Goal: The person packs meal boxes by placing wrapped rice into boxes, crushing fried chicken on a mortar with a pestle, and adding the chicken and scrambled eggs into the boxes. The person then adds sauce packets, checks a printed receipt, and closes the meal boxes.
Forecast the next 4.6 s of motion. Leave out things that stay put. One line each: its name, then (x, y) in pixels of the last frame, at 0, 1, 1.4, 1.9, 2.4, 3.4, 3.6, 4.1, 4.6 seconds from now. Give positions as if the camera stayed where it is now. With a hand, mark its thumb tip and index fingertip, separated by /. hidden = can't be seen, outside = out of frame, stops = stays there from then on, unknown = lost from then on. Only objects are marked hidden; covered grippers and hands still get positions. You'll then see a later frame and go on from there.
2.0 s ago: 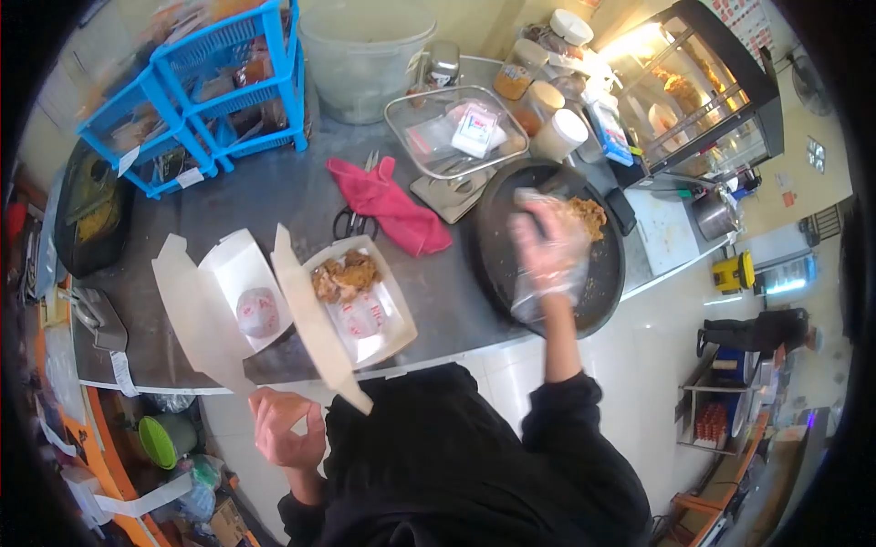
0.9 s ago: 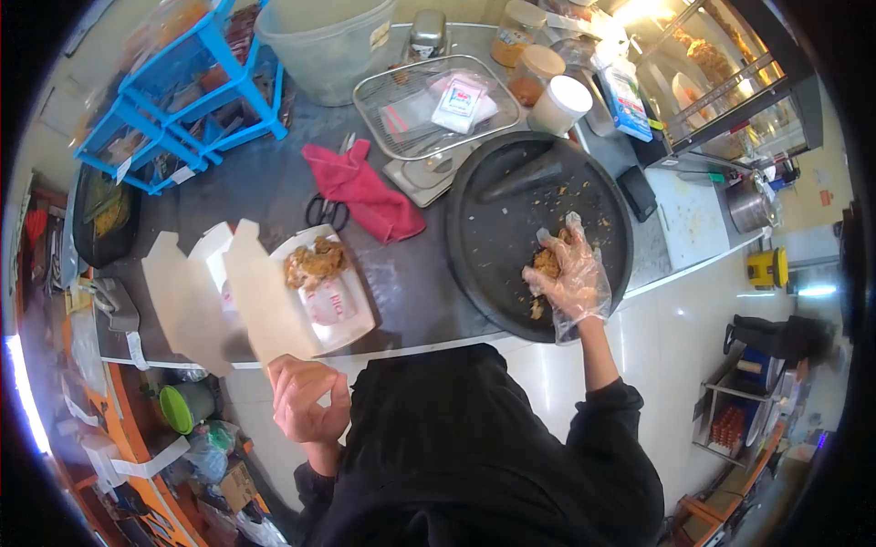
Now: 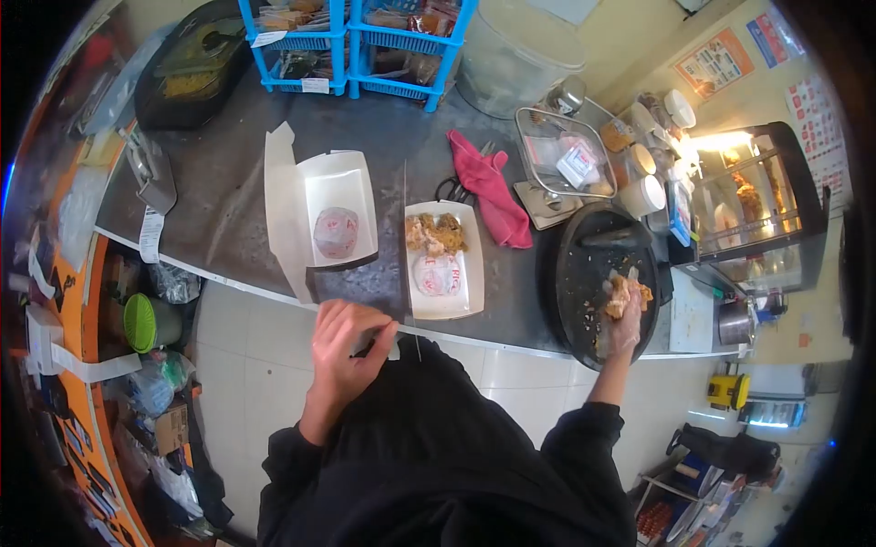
crushed fried chicken piece: (627, 295) (331, 186) stops
clear plastic glove: (623, 315) (543, 171) (648, 303) (653, 293) (638, 311) (579, 330) (579, 299) (586, 273) (619, 265)
dark stone pestle: (609, 239) (609, 239) (609, 239) (609, 239) (588, 240) (611, 246) (611, 246) hidden hidden
left hand: (390, 325)/(384, 321) (440, 330)/(444, 301) (610, 396)/(624, 358) (648, 300)/(633, 277) (615, 293)/(624, 294) (570, 329)/(580, 323) (577, 301)/(580, 285) (584, 277)/(587, 270) (388, 327)/(391, 314)
right hand: (628, 289)/(626, 280) (512, 153)/(495, 137) (648, 266)/(666, 258) (629, 294)/(634, 269) (608, 250)/(602, 228) (630, 299)/(623, 271) (615, 299)/(609, 287) (618, 278)/(625, 256) (536, 45)/(531, 35)

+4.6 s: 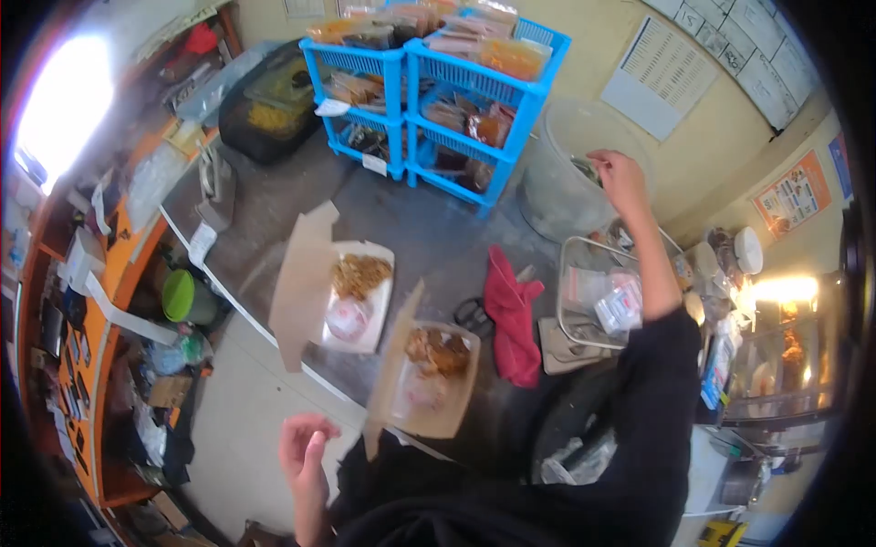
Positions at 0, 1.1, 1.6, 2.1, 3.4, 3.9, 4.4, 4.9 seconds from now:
green sauce packet: hidden (582, 108) (416, 378) hidden (341, 304) stops
green sauce packet: (587, 171) (608, 148) hidden hidden hidden hidden hidden hidden
orange sauce packet: hidden hidden hidden hidden hidden hidden (275, 260) (314, 305)
orange sauce packet: hidden hidden hidden hidden hidden hidden (288, 286) (384, 345)
left hand: (328, 437)/(338, 428) (385, 413)/(395, 418) (292, 412)/(303, 408) (198, 401)/(207, 395) (274, 272)/(283, 268) (240, 253)/(247, 251) (274, 278)/(291, 269) (302, 312)/(304, 306)
right hand: (597, 173)/(595, 158) (602, 115)/(600, 111) (400, 339)/(402, 341) (362, 323)/(371, 310) (363, 158)/(367, 156) (369, 150)/(371, 144) (308, 260)/(319, 256) (394, 347)/(399, 352)

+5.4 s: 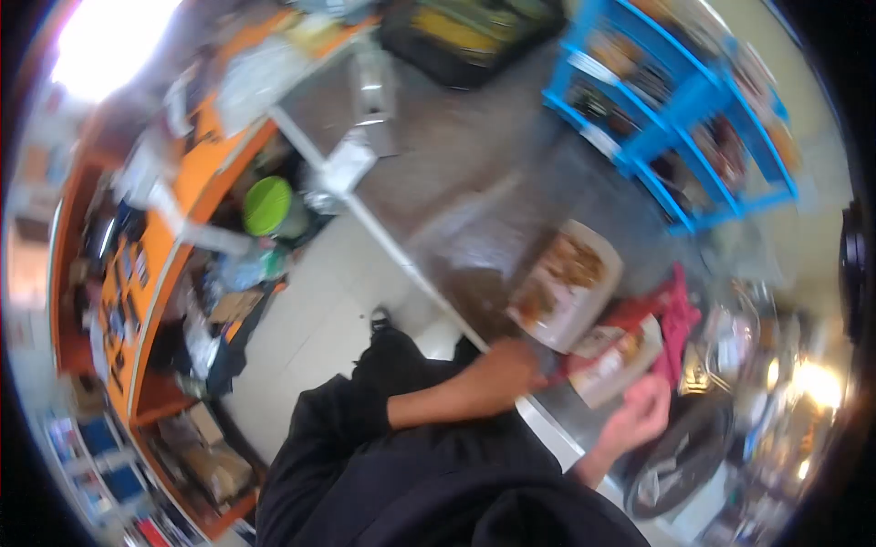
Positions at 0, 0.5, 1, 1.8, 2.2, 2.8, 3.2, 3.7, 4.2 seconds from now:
black mesh food cover: (468, 30) (468, 30) (468, 30) (468, 30) (468, 30) (468, 30) (468, 30) outside outside
left hand: (539, 382)/(532, 372) (174, 342)/(208, 330) (129, 343)/(138, 334) (114, 379)/(120, 376) (95, 338)/(101, 329) (156, 277)/(165, 264) (310, 34)/(327, 36) outside outside
right hand: (632, 383)/(623, 388) (200, 312)/(199, 299) (130, 295)/(132, 294) (110, 326)/(106, 319) (107, 320)/(107, 318) (230, 299)/(243, 291) (470, 89)/(476, 105) outside outside

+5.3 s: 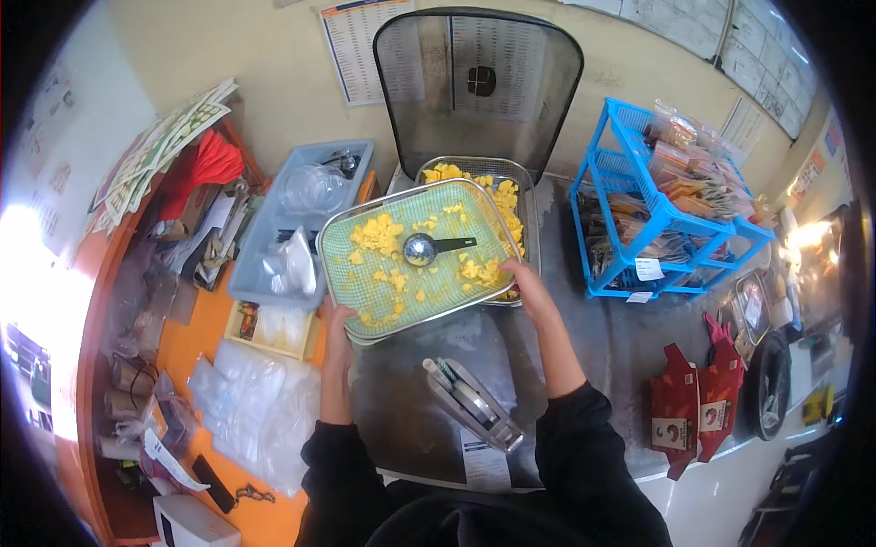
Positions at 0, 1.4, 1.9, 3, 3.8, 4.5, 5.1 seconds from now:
wire mesh basket with green tray: (420, 257) (585, 451) (585, 447) (588, 433) stops
black-handled scoop: (427, 249) (602, 442) (574, 454) (586, 466) (589, 470) (684, 389) (617, 433)
left hand: (348, 311)/(343, 287) (571, 523)/(533, 494) (567, 519)/(528, 483) (569, 506)/(531, 474) (579, 503)/(534, 469) stops
right hand: (503, 264)/(495, 266) (621, 455)/(621, 446) (604, 478)/(593, 460) (605, 487)/(600, 476) (617, 478)/(609, 485) (691, 419)/(694, 404) (633, 466)/(632, 453)

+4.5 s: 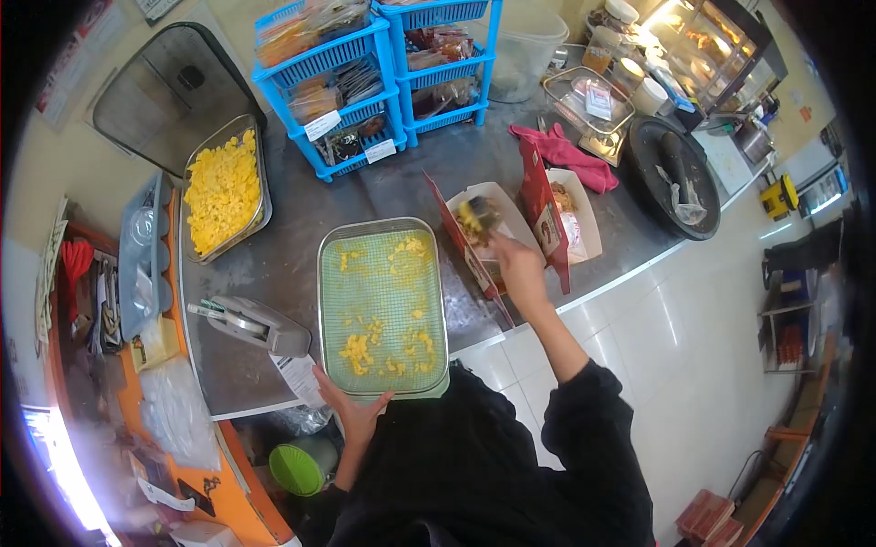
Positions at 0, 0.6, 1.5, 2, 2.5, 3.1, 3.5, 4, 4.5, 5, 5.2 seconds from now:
wire mesh basket with green tray: (382, 308) (378, 312) (373, 309) (371, 314) (370, 312) (381, 307) (375, 309) (386, 315) (373, 356) (153, 336) (117, 327)
black-handled scoop: (480, 216) (371, 304) (389, 347) (380, 321) (347, 371) (441, 321) (576, 182) (580, 209) (442, 351) (149, 273) (97, 283)
left hand: (394, 393)/(315, 368) (398, 396)/(316, 369) (395, 392)/(319, 364) (397, 394)/(317, 366) (395, 392)/(317, 367) (367, 393)/(313, 370) (324, 352)/(318, 342) (343, 339)/(342, 340) (348, 396)/(338, 373) (161, 394)/(161, 373) (120, 366)/(122, 356)
right hand: (504, 247)/(498, 228) (410, 332)/(397, 317) (408, 373)/(410, 368) (404, 348)/(402, 336) (366, 369)/(370, 372) (497, 324)/(471, 337) (584, 212)/(581, 211) (588, 256)/(574, 262) (465, 381)/(454, 386) (172, 300)/(179, 303) (110, 282)/(118, 287)

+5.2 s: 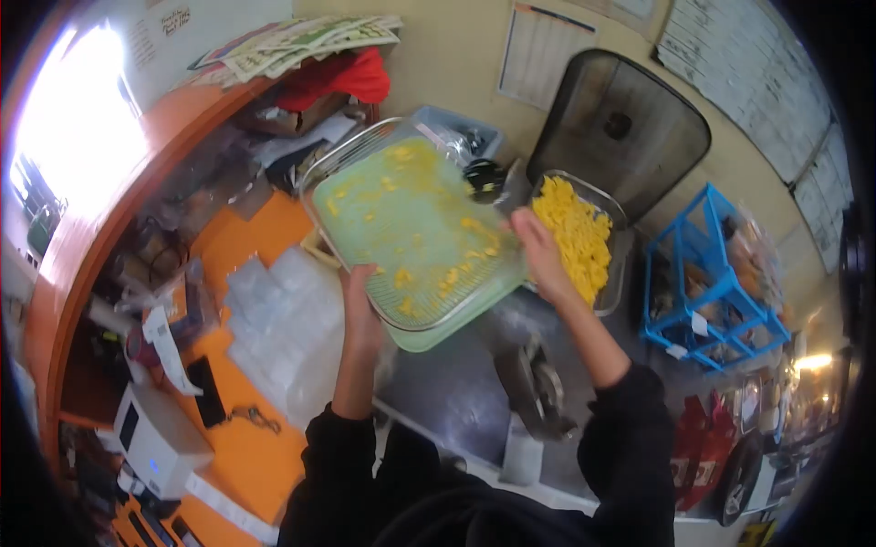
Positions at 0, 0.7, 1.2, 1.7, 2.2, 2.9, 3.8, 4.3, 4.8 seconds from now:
wire mesh basket with green tray: (415, 230) (368, 203) (368, 203) (368, 203) (368, 203) (368, 203) (368, 203) (368, 203) hidden
black-handled scoop: (485, 182) (559, 250) (529, 294) (530, 285) (669, 316) (691, 440) (584, 245) (584, 245) hidden
left hand: (373, 268)/(369, 251) (415, 250)/(399, 226) (521, 288)/(514, 260) (521, 290)/(515, 258) (493, 306)/(486, 275) (604, 508)/(621, 486) outside outside outside
right hand: (518, 218)/(506, 227) (571, 238)/(565, 229) (551, 282)/(549, 280) (549, 260)/(544, 269) (707, 332)/(692, 326) (709, 472)/(715, 461) (667, 354)/(681, 326) (622, 546)/(630, 544) (524, 520)/(534, 519)

